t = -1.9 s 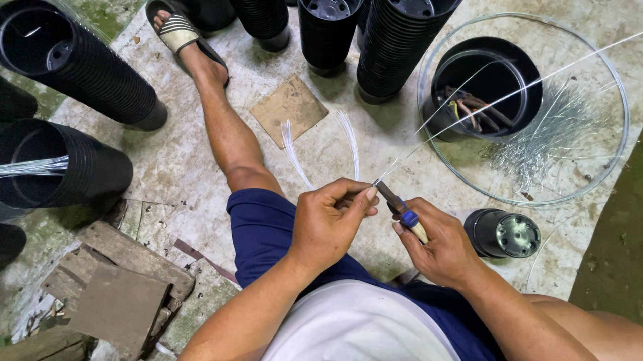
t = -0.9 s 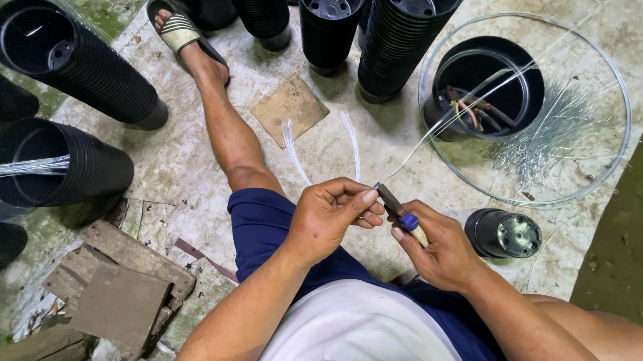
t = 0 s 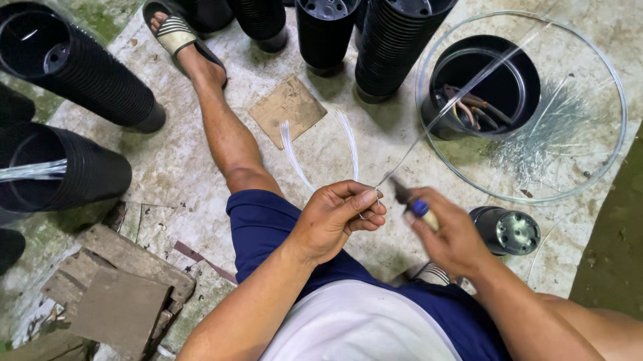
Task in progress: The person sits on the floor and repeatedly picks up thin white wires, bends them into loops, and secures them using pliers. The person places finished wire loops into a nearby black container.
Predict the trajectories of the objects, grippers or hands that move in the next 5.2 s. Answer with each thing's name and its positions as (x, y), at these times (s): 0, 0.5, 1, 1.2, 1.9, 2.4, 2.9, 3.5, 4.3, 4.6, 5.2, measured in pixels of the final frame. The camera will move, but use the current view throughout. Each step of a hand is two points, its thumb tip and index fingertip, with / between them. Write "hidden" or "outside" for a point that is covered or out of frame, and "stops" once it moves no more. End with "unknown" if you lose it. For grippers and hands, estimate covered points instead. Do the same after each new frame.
pliers with blue and cream handles: (415, 205) (574, 169) (517, 212) (517, 215) (522, 229) stops
twisted multi-strand wire hanger: (430, 128) (448, 158) (444, 178) (438, 179) (373, 229) (385, 231) (367, 228) (353, 108) (585, 108) (630, 98) hidden
left hand: (366, 195)/(376, 198) (387, 210)/(395, 216) (393, 220)/(394, 222) (384, 213)/(385, 215) (371, 236)/(371, 239) (343, 238)/(339, 241) (283, 226)/(284, 226) (287, 186)/(290, 186) (462, 198)/(465, 168) (391, 189)/(388, 169) (331, 211)/(331, 205)
right hand: (410, 215)/(409, 196) (568, 172)/(592, 180) (501, 221)/(532, 220) (507, 204)/(528, 200) (400, 248)/(387, 229) (444, 244)/(423, 225) (455, 249)/(440, 233) (450, 211)/(442, 196) (513, 154)/(505, 156) (594, 124)/(589, 129) (550, 154)/(559, 143)

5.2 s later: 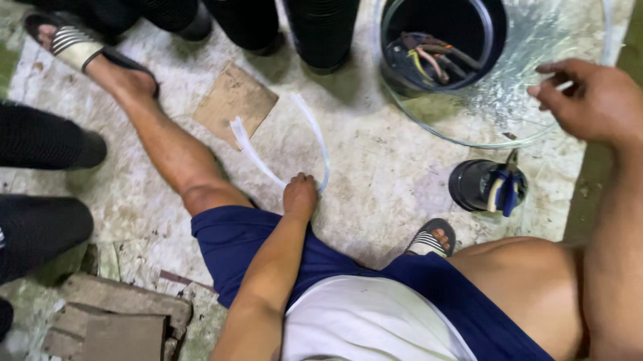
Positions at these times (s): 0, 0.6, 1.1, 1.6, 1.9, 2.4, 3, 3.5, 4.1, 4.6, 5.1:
long thin white wire: hidden hidden hidden (326, 166) (381, 190) (409, 116) (438, 140) (394, 168) (343, 183) (340, 223) (360, 221)
left hand: (313, 189)/(311, 183) (310, 195)/(313, 195) (319, 189)/(317, 189) (325, 168)/(324, 164) (371, 201)/(375, 193) (355, 206)/(360, 193) (277, 122)/(241, 119) (242, 123)/(258, 107) (262, 121)/(273, 103) (326, 147)/(341, 136) (360, 160)/(377, 155)
right hand: (533, 91)/(543, 73) (489, 121)/(493, 96) (488, 117)/(492, 94) (430, 150)/(432, 132) (383, 169)/(388, 175) (416, 142)/(403, 126) (440, 127)/(427, 114) (429, 135)/(419, 113) (377, 199)/(359, 192) (382, 172)/(376, 143) (390, 165)/(385, 127)

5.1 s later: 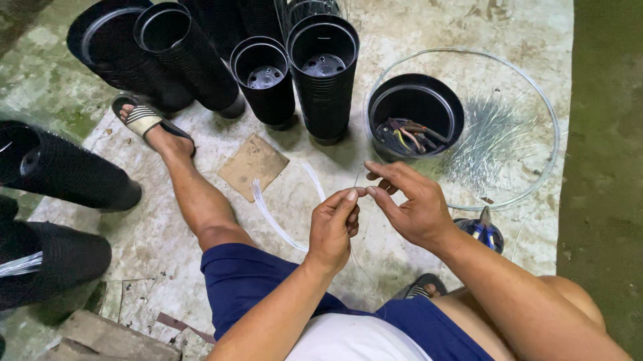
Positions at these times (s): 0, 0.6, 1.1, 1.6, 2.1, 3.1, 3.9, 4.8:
long thin white wire: (354, 246) (351, 232) (334, 223) (338, 225) (366, 220) (352, 227) (370, 192) (368, 200)
left hand: (353, 195)/(366, 194) (348, 190)/(361, 189) (307, 176)/(318, 171) (287, 170)/(301, 170) (206, 229)/(217, 237) (189, 255)/(198, 251) (373, 203)/(370, 188) (369, 207)/(372, 203)
right hand: (372, 191)/(366, 163) (369, 193)/(366, 164) (343, 234)/(341, 223) (353, 225)/(353, 225) (407, 228)/(412, 220) (415, 236)/(421, 232) (384, 203)/(385, 204) (385, 212)/(382, 213)

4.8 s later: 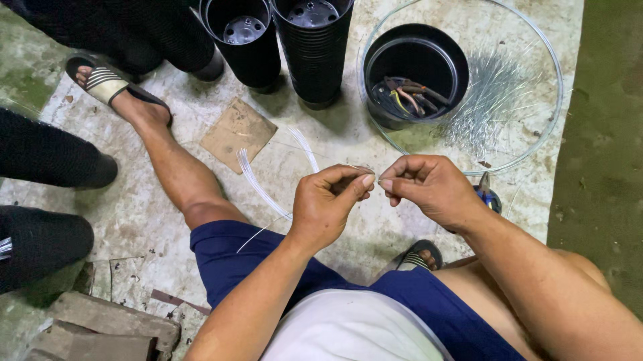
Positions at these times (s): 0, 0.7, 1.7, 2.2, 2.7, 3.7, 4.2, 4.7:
long thin white wire: (368, 172) (369, 175) (349, 165) (352, 164) (351, 154) (357, 173) (370, 190) (386, 184)
left hand: (370, 180)/(373, 175) (371, 183)/(371, 183) (366, 194)/(360, 201) (365, 202)/(361, 209) (365, 197)/(361, 207) (365, 201)/(364, 213) (359, 194)/(357, 186) (373, 192)/(377, 181)
right hand: (386, 184)/(382, 186) (382, 185)/(381, 187) (382, 200)/(376, 196) (379, 206)/(376, 203) (380, 208)/(378, 190) (376, 211)/(375, 204) (377, 198)/(377, 190) (393, 180)/(394, 186)

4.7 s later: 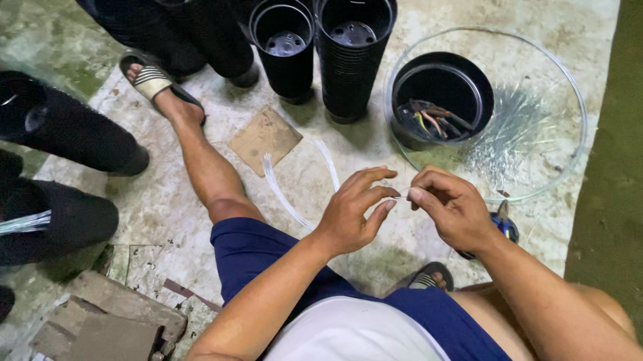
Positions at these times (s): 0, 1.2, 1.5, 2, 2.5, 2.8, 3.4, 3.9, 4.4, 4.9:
long thin white wire: (404, 198) hidden hidden (420, 192) (414, 189) (424, 178) (357, 137) (347, 147) (363, 162) (375, 171)
left hand: (392, 204)/(396, 194) (393, 235)/(397, 231) (370, 225)/(369, 217) (417, 203)/(418, 188) (407, 193)/(411, 182) (417, 184)/(422, 172) (355, 154)/(362, 145) (344, 158)/(350, 148) (363, 172)/(369, 165) (374, 183)/(381, 176)
right hand: (411, 195)/(411, 200) (432, 185)/(434, 192) (429, 188)/(429, 190) (426, 197)/(427, 196) (420, 196)/(424, 195) (434, 164)/(431, 169) (521, 134)/(521, 138) (471, 145)/(469, 134) (452, 148)/(455, 141) (443, 144)/(442, 124)

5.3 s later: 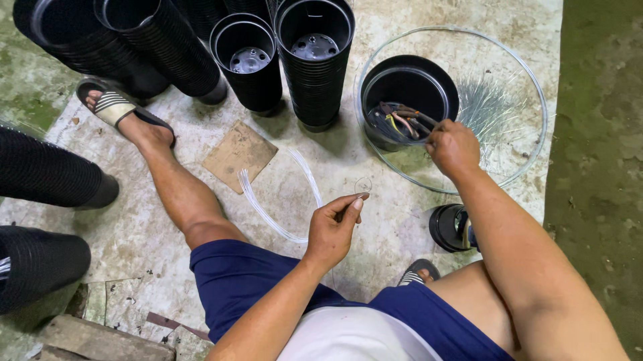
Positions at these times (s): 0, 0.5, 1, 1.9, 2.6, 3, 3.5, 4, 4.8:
long thin white wire: (363, 190) (352, 185) (352, 167) (368, 185) (365, 194) (366, 203) (364, 210) stops
short thin tie wire: hidden (456, 121) (388, 194) (384, 174) (377, 187) (383, 191) (381, 195) (378, 197) (381, 200)
left hand: (362, 204)/(368, 197) (351, 197)/(357, 189) (347, 180)/(347, 174) (369, 190)/(370, 182) (360, 199)/(360, 193) (361, 210)/(363, 202) (360, 217)/(362, 209) (357, 219)/(359, 211) (361, 221)/(363, 215)
right hand: (427, 148)/(430, 143) (460, 115)/(462, 117) (418, 161)/(418, 156) (389, 177)/(386, 178) (393, 184)/(380, 184) (387, 190)/(379, 189) (385, 196)/(379, 196) (376, 202)/(371, 202) (378, 207)/(372, 205)

